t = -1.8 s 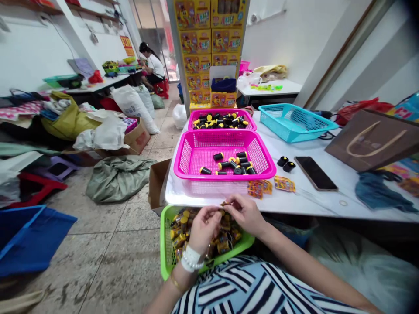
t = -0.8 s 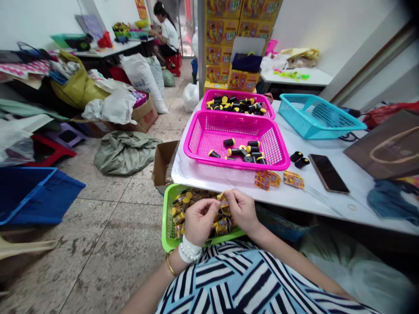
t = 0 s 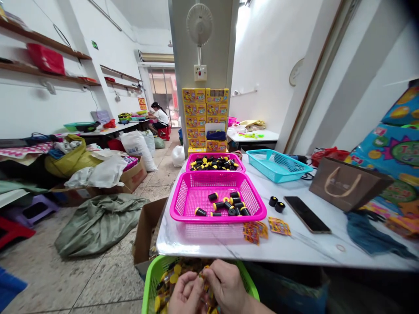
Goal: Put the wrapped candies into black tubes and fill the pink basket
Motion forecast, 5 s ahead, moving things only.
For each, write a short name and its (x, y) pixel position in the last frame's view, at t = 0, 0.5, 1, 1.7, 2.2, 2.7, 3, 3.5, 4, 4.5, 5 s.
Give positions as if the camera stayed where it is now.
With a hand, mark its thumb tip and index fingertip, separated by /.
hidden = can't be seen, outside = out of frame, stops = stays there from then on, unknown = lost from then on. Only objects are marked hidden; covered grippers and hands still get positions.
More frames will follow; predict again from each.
orange printed wrapper sleeve: (204, 277) (198, 281) (194, 258) (204, 271) (202, 270) (205, 277) (205, 281) (207, 283) (202, 296) (206, 297) (213, 296)
black tube with yellow cap: (213, 197) (213, 197) (210, 192) (217, 267) (214, 256) (216, 270) (217, 277) (218, 278) (208, 293) (208, 297) (215, 296)
left hand: (202, 277)/(197, 277) (199, 278)/(197, 287) (192, 262)/(195, 258) (200, 268)/(202, 269) (200, 273)/(201, 272) (204, 274)/(204, 279) (202, 277)/(204, 279) (199, 281)/(204, 283) (210, 293)/(211, 285) (210, 294)/(212, 288) (212, 300)/(210, 285)
right hand: (209, 268)/(213, 284) (210, 213)/(212, 216) (212, 202)/(207, 196) (220, 275)/(202, 258) (215, 268)/(205, 251) (219, 276)/(204, 264) (220, 284)/(202, 262) (219, 285)/(208, 275) (213, 298)/(205, 280) (217, 302)/(211, 286) (220, 306)/(217, 289)

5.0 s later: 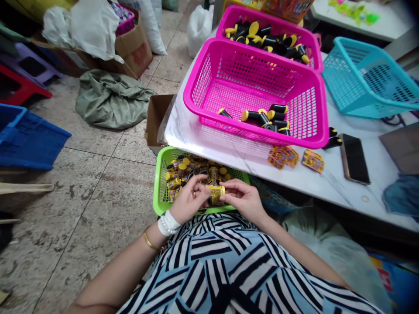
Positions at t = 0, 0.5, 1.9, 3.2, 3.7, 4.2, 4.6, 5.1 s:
orange printed wrapper sleeve: (215, 191) (213, 194) (213, 200) (214, 198) (213, 196) hidden hidden hidden
black tube with yellow cap: (216, 191) (214, 194) (214, 200) (215, 199) (214, 197) hidden hidden hidden
orange printed wrapper sleeve: hidden hidden hidden hidden hidden hidden (282, 153) (251, 162)
left hand: (214, 194)/(213, 182) (213, 202)/(217, 191) (213, 188)/(214, 195) (207, 182)/(208, 188) (216, 196)/(215, 192) (212, 184)/(209, 177) (210, 177)/(207, 167) (246, 176)/(243, 173)
right hand: (220, 199)/(220, 187) (217, 199)/(214, 194) (219, 202)/(217, 195) (218, 207)/(218, 197) (216, 206)/(216, 193) (273, 168)/(270, 160) (278, 153)/(278, 151) (259, 171)/(255, 164)

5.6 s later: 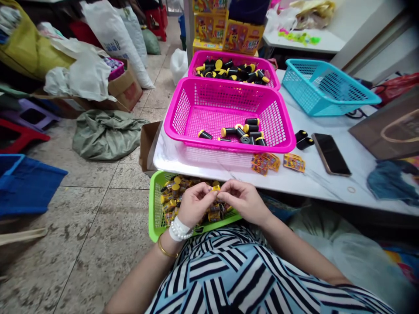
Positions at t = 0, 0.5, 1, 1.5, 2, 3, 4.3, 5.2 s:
orange printed wrapper sleeve: (215, 188) (219, 191) (216, 192) (212, 192) (203, 196) (203, 197) (206, 196) (198, 201)
black tube with yellow cap: (205, 135) (205, 135) (205, 135) (205, 135) (205, 135) (225, 188) (217, 192) (205, 199)
left hand: (219, 191)/(210, 199) (210, 189)/(206, 188) (207, 190)/(208, 191) (208, 193)/(208, 197) (206, 195)/(202, 200) (199, 195)/(200, 196) (202, 192)/(202, 193) (171, 125)/(176, 118)
right hand: (220, 193)/(222, 194) (223, 186)/(224, 196) (221, 188)/(221, 200) (217, 191)/(221, 204) (210, 194)/(208, 201) (225, 194)/(222, 172) (215, 196)/(220, 189) unknown

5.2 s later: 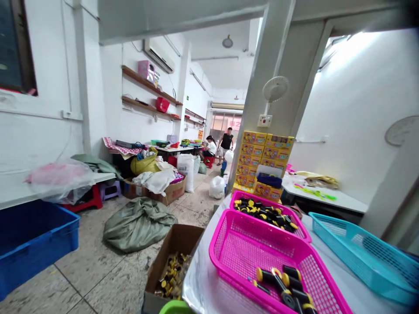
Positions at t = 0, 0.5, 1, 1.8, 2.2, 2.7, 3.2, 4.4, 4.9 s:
left hand: (226, 254)/(228, 246) outside outside outside outside outside outside outside outside

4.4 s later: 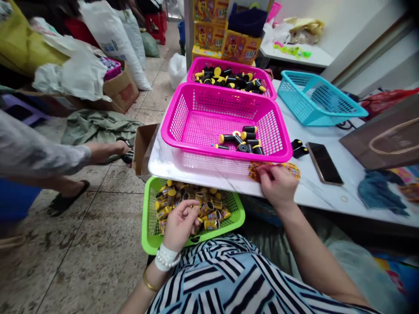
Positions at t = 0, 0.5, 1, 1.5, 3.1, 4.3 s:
orange printed wrapper sleeve: (261, 169) (199, 208) (194, 223) (198, 222) (212, 211) (202, 204)
left hand: (200, 205)/(199, 205) (200, 208)/(200, 211) (191, 212)/(187, 227) (192, 217)/(192, 226) (225, 215)/(214, 216) (201, 204)/(201, 210)
right hand: (261, 170)/(260, 171) (206, 214)/(202, 211) (201, 211)/(207, 220) (201, 215)/(205, 227) (213, 212)/(216, 214) (243, 142)/(243, 138)

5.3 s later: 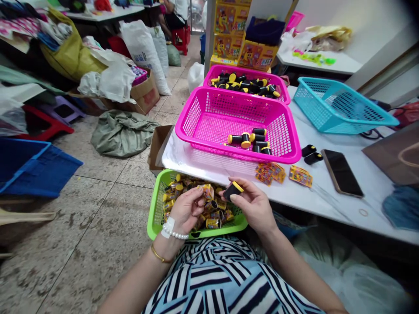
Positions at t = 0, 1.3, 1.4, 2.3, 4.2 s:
orange printed wrapper sleeve: (207, 191) (204, 205) (207, 203) (204, 208) hidden
black tube with yellow cap: (232, 190) (210, 208) (209, 203) (206, 208) hidden
left hand: (205, 189)/(206, 191) (214, 207)/(212, 201) (217, 207)/(215, 200) (205, 205)/(208, 204) unknown
right hand: (230, 196)/(230, 181) (215, 214)/(211, 199) (217, 212)/(213, 197) (212, 218)/(212, 204) (282, 182)/(279, 178)

